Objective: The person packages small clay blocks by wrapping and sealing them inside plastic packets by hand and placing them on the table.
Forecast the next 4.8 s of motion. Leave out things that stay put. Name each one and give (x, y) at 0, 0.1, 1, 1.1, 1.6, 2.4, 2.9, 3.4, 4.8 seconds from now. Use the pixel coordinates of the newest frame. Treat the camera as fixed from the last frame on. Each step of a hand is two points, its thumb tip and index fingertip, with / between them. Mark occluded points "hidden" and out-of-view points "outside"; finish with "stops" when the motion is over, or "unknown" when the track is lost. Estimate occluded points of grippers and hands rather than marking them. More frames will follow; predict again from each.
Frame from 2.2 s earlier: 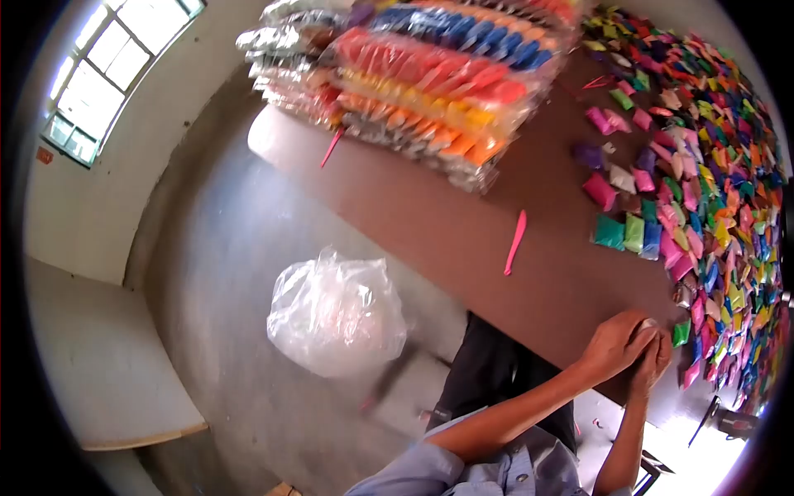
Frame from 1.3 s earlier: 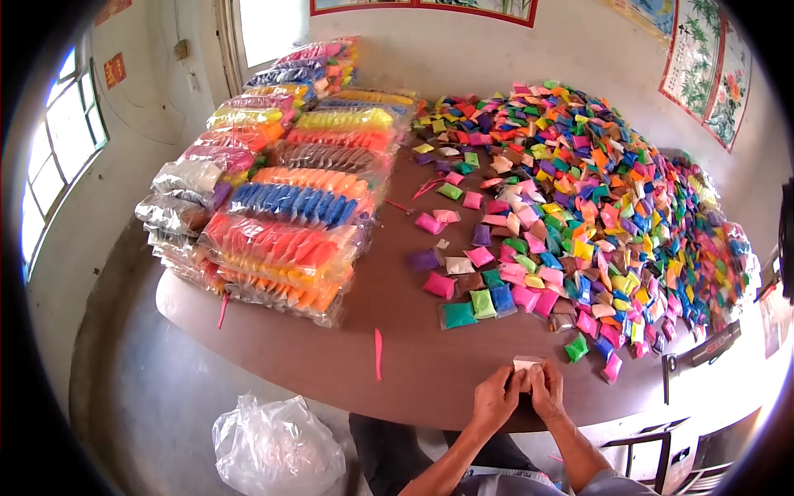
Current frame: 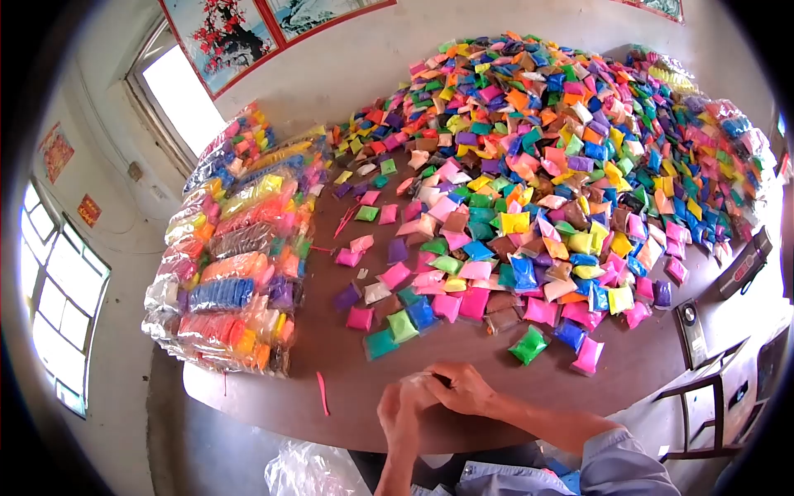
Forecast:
pale peach clay packet: (422, 388) (417, 390) (419, 378) (419, 377) (419, 374) (421, 384) (422, 391) (425, 393) (408, 374)

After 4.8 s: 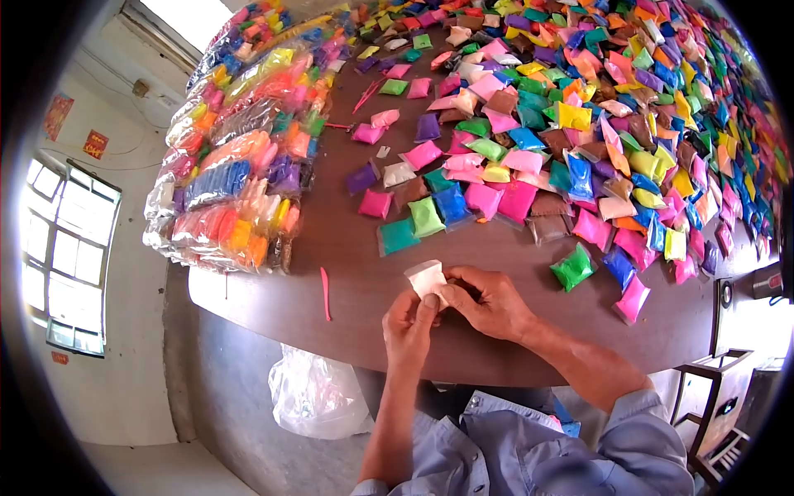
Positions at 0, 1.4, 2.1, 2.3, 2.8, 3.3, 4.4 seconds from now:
pale peach clay packet: (428, 281) (435, 301) (446, 310) (448, 312) (441, 305) (447, 302) (441, 287)
left hand: (432, 295)/(436, 293) (422, 299)/(428, 296) (428, 301)/(431, 298) (429, 300)/(433, 300) (423, 299)/(427, 296) (436, 299)/(436, 311) (444, 300)/(444, 305)

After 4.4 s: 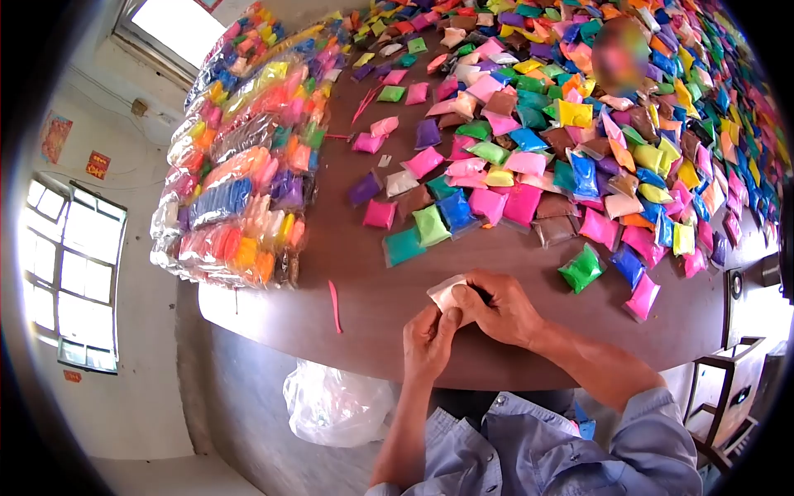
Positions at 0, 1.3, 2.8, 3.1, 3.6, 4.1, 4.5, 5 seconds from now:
pale peach clay packet: (449, 296) (452, 301) (454, 318) (455, 314) (453, 312) (451, 304) (473, 306) (476, 300)
left hand: (453, 310)/(453, 314) (451, 305)/(452, 317) (439, 305)/(443, 308) (431, 303)/(436, 319) (445, 306)/(440, 327) (447, 308)/(448, 316) (458, 319)/(457, 319) (467, 321)/(461, 327)
right hand: (461, 292)/(459, 290) (459, 293)/(456, 291) (457, 301)/(459, 297) (462, 295)/(461, 295) (461, 296)/(461, 296) (460, 292)/(460, 294) (485, 293)/(488, 296) (489, 290)/(492, 292)

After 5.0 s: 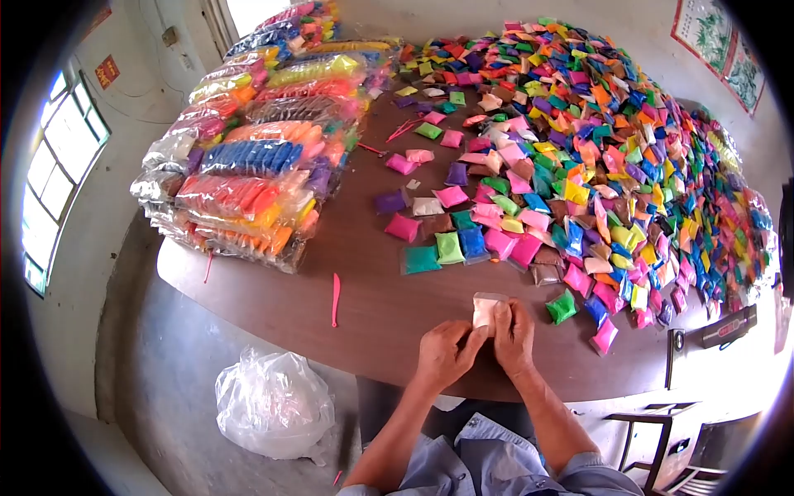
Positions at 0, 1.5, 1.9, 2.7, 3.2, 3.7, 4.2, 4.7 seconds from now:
pale peach clay packet: (488, 312) (471, 326) (473, 331) (474, 332) (473, 331) (472, 326) (473, 315) (476, 310)
left hand: (481, 327)/(470, 334) (463, 320)/(458, 325) (463, 319)/(459, 323) (466, 318)/(465, 320) (468, 320)/(466, 322) (462, 321)/(453, 337) (471, 320)/(467, 326) (476, 320)/(462, 338)
right hand: (500, 305)/(497, 310) (485, 317)/(479, 315) (483, 319)/(479, 317) (481, 318)/(479, 315) (480, 316)/(480, 316) (485, 315)/(482, 310) stops

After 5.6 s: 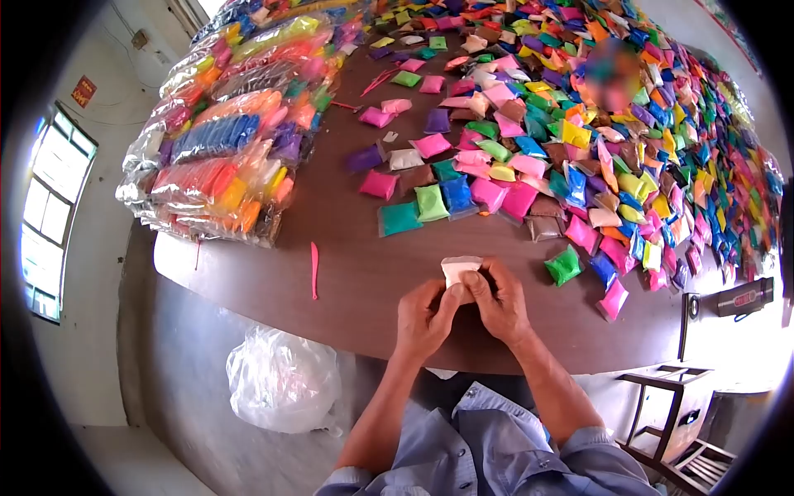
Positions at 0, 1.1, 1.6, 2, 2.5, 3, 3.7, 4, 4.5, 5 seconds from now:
pale peach clay packet: (460, 275) (455, 290) (454, 294) (455, 296) (458, 284) (452, 276) (456, 272) (450, 280) (453, 287) (449, 297)
left hand: (457, 287)/(453, 291) (448, 281)/(446, 283) (443, 280)/(443, 284) (445, 283)/(446, 283) (443, 285)/(437, 292) (438, 287)/(438, 291) (437, 292)/(436, 294) (438, 287)/(436, 290) (441, 284)/(441, 278) (440, 283)/(441, 278)
right hand: (470, 274)/(469, 272) (466, 278)/(463, 279) (463, 282)/(461, 279) (467, 281)/(464, 277) (470, 275)/(463, 275) (473, 266)/(473, 278) (482, 258)/(484, 275) (466, 269)/(465, 285) (464, 275)/(457, 276) (459, 283)/(459, 282)

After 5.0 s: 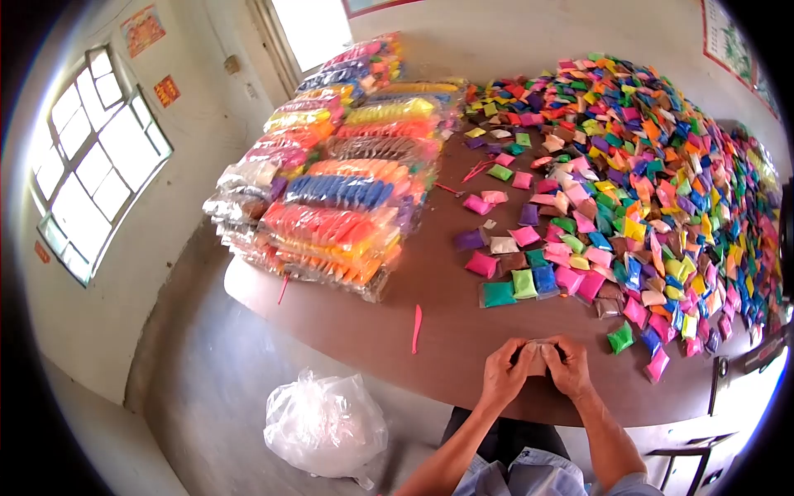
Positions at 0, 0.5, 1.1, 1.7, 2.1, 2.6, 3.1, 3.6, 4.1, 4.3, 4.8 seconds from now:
pale peach clay packet: (536, 358) (537, 359) (541, 356) (543, 346) (543, 345) (546, 337) (545, 335) (545, 337) (541, 347) (538, 351) (539, 355)
right hand: (545, 347)/(543, 347) (545, 349)/(545, 346) (548, 345)/(548, 342) (553, 339)/(549, 338) (552, 343)/(551, 344) (555, 339)/(554, 334) (554, 338)/(552, 333) (557, 339)/(552, 334) (551, 342)/(547, 334) (550, 345)/(545, 339) (547, 348)/(544, 345)

